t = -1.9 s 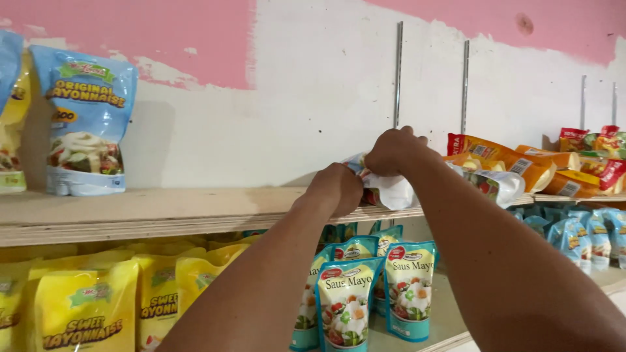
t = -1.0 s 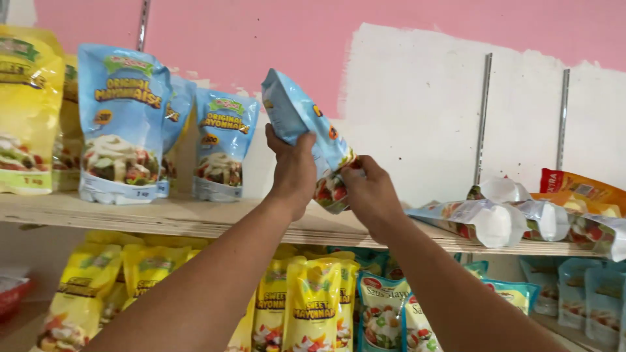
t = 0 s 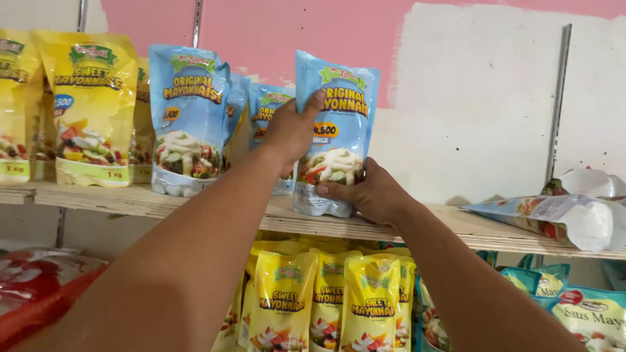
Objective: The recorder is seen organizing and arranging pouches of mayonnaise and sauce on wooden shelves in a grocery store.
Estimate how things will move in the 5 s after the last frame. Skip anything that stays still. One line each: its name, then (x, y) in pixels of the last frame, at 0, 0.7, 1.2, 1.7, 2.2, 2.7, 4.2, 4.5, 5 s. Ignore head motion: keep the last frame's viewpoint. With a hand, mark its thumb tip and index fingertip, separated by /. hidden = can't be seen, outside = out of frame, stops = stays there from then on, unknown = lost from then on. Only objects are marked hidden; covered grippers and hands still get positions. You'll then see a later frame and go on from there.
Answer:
blue Original Mayonnaise pouch: (333, 135) (327, 138) (323, 137) (303, 134) (281, 129) (279, 131) (271, 131) stops
blue Original Mayonnaise pouch: (546, 219) (546, 219) (546, 219) (546, 219) (546, 219) (546, 219) (523, 210) (516, 207) (473, 181)
left hand: (326, 90)/(323, 108) (321, 202)/(312, 184) (321, 202)/(301, 166) (259, 195)/(258, 189) (269, 211)/(261, 203) (268, 208)/(257, 222) (379, 216)/(350, 210) stops
right hand: (315, 188)/(341, 167) (316, 203)/(350, 154) (323, 191)/(360, 154) (292, 202)/(298, 138) (268, 190)/(284, 125) (265, 185)/(282, 126) (505, 211)/(515, 187) (529, 219)/(537, 205) (502, 165)/(506, 166)

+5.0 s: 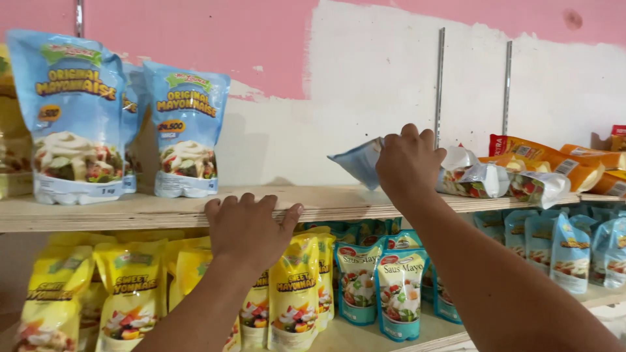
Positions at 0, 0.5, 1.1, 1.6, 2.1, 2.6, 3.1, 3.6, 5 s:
blue Original Mayonnaise pouch: (186, 130) (186, 130) (186, 130) (186, 130) (186, 130) (159, 136) (178, 126) (181, 122) (178, 128)
blue Original Mayonnaise pouch: (377, 164) (292, 125) (236, 117) (208, 117) (208, 117) (206, 128) (222, 131) (224, 127) (188, 127)
left hand: (295, 205)/(271, 203) (285, 174)/(260, 188) (213, 99)/(212, 113) (191, 68)/(199, 56) (187, 46)/(196, 48) (158, 116)/(167, 109) (191, 177)/(176, 144) (180, 164)/(183, 165) (173, 188)/(154, 130)
right hand: (390, 151)/(393, 151) (344, 120)/(334, 132) (280, 139)/(284, 118) (176, 178)/(271, 124) (164, 187)/(264, 125) (202, 185)/(261, 133) (198, 175)/(257, 124) (202, 180)/(263, 129) (189, 191)/(231, 152)

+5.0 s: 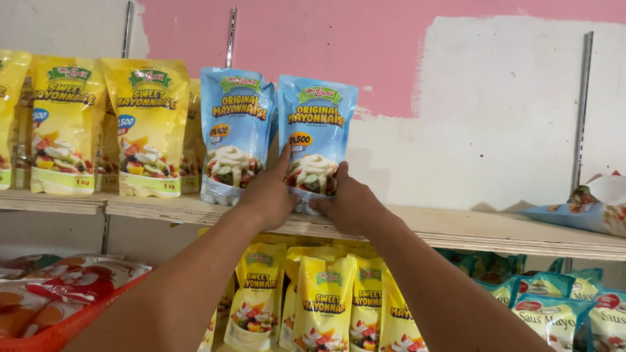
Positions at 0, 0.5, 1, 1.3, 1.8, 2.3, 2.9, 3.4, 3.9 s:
blue Original Mayonnaise pouch: (582, 217) (582, 217) (582, 217) (582, 217) (582, 217) (582, 217) (582, 217) (591, 214) (567, 212)
left hand: (299, 199)/(287, 146) (328, 220)/(320, 179) (413, 273)/(397, 215) (411, 281)/(400, 218) (416, 287)/(401, 219) (420, 292)/(404, 220) (417, 281)/(389, 219) (498, 270)/(449, 214) (578, 281)/(523, 228)
right hand: (312, 202)/(346, 168) (348, 210)/(362, 192) (440, 256)/(443, 212) (433, 267)/(440, 211) (434, 285)/(440, 216) (442, 288)/(446, 216) (531, 219)/(518, 208) (591, 219)/(582, 216) (612, 221)/(604, 218)

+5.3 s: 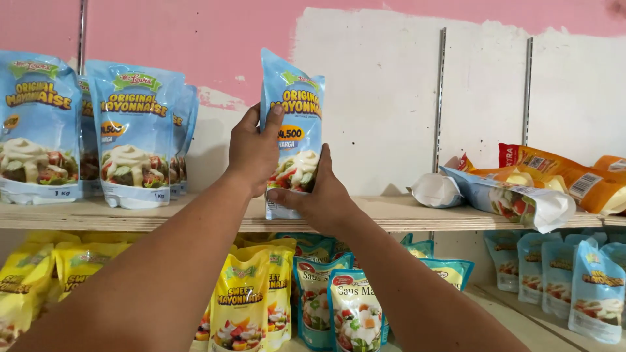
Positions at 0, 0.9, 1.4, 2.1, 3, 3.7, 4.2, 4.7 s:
blue Original Mayonnaise pouch: (292, 135) (286, 135) (288, 141) (237, 143) (229, 143) stops
left hand: (277, 106)/(275, 102) (313, 175)/(244, 120) (306, 169)/(265, 123) (262, 175)/(224, 122) (253, 178)/(215, 124) (249, 177)/(206, 127) (240, 197)/(216, 153) (243, 183)/(202, 136)
right hand: (275, 196)/(305, 152) (275, 206)/(325, 164) (315, 229)/(333, 197) (305, 221)/(300, 190) (263, 200)/(268, 184) (267, 203)/(267, 191) (264, 201)/(268, 186) (264, 202)/(269, 186)

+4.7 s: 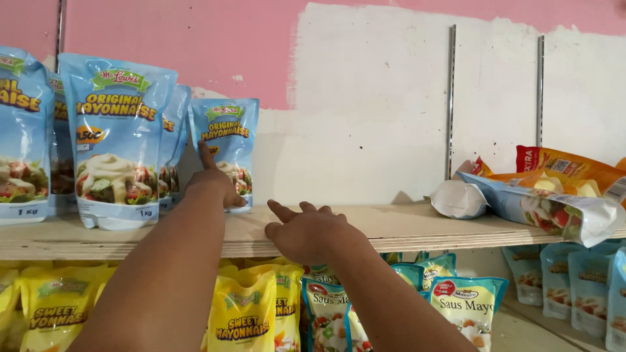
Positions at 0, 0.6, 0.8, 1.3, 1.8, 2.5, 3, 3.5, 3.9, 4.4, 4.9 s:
blue Original Mayonnaise pouch: (541, 207) (541, 207) (541, 207) (541, 207) (541, 207) (541, 207) (541, 207) (546, 207) (557, 214) (546, 212) (544, 187)
left hand: (243, 196)/(197, 145) (242, 199)/(195, 146) (239, 195)/(195, 149) (240, 196)/(195, 149) (249, 186)/(200, 145) (274, 261)/(252, 239) (279, 258)/(253, 233) (279, 259)/(254, 233) (279, 258)/(251, 230) (338, 269)/(310, 231) (335, 286)/(316, 235)
right hand: (272, 222)/(275, 201) (273, 222)/(276, 204) (272, 222)/(276, 204) (275, 222)/(276, 204) (274, 221)/(276, 203) (286, 235)/(297, 238) (420, 198)/(444, 176) (512, 208)/(522, 210) (492, 193)/(502, 203) (504, 210)/(511, 209) (540, 169)/(553, 168)

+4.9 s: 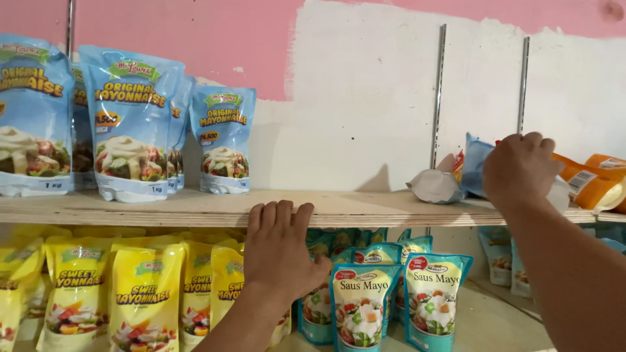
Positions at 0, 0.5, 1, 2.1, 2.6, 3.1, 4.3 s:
blue Original Mayonnaise pouch: (504, 174) (398, 127) (286, 130) (283, 137) (277, 130) (280, 132) (216, 132)
left hand: (318, 256)/(303, 212) (351, 160)/(321, 163) (280, 111)/(273, 124) (294, 114)/(254, 90) (306, 164)/(240, 111) (281, 170)/(244, 113) (222, 185)/(167, 134)
right hand: (504, 158)/(516, 158) (403, 129)/(407, 133) (289, 166)/(336, 133) (267, 198)/(301, 170) (280, 205)/(300, 166) (301, 205)/(301, 188) (284, 203)/(298, 186)

